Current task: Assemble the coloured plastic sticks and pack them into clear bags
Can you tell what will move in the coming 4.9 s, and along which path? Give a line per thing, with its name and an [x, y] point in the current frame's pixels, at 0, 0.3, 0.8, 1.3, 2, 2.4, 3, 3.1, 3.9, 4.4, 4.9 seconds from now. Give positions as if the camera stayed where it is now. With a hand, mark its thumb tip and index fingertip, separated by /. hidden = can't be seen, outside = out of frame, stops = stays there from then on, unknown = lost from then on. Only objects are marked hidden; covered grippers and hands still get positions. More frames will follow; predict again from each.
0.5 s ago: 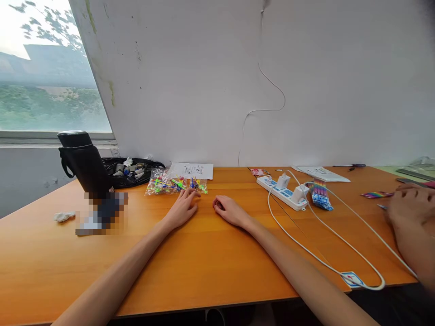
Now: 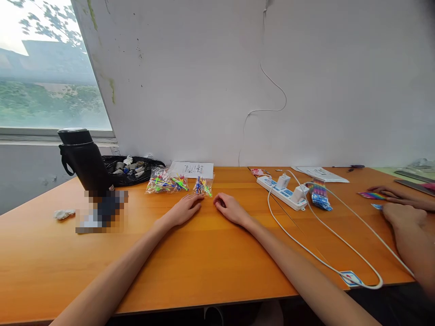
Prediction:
small clear bag of coloured sticks: [203, 187] [213, 191] [215, 193] [212, 197] [211, 197] [209, 198] [211, 201] [208, 201] [204, 196] stops
left hand: [201, 205]/[206, 198] [202, 201]/[207, 194] [201, 200]/[202, 206] [199, 198]/[201, 194] [201, 201]/[201, 191] [200, 202]/[200, 190] [202, 202]/[202, 192] [202, 199]/[201, 190] [202, 196]/[201, 184] [202, 197]/[201, 185] [204, 199]/[205, 188]
right hand: [217, 202]/[215, 202] [233, 188]/[230, 184] [234, 187]/[228, 187] [225, 196]/[218, 195] [221, 199]/[219, 192] [218, 200]/[215, 192] [217, 204]/[214, 199] [217, 203]/[214, 199] [217, 196]/[213, 195] [216, 196]/[214, 196] [215, 199]/[210, 194]

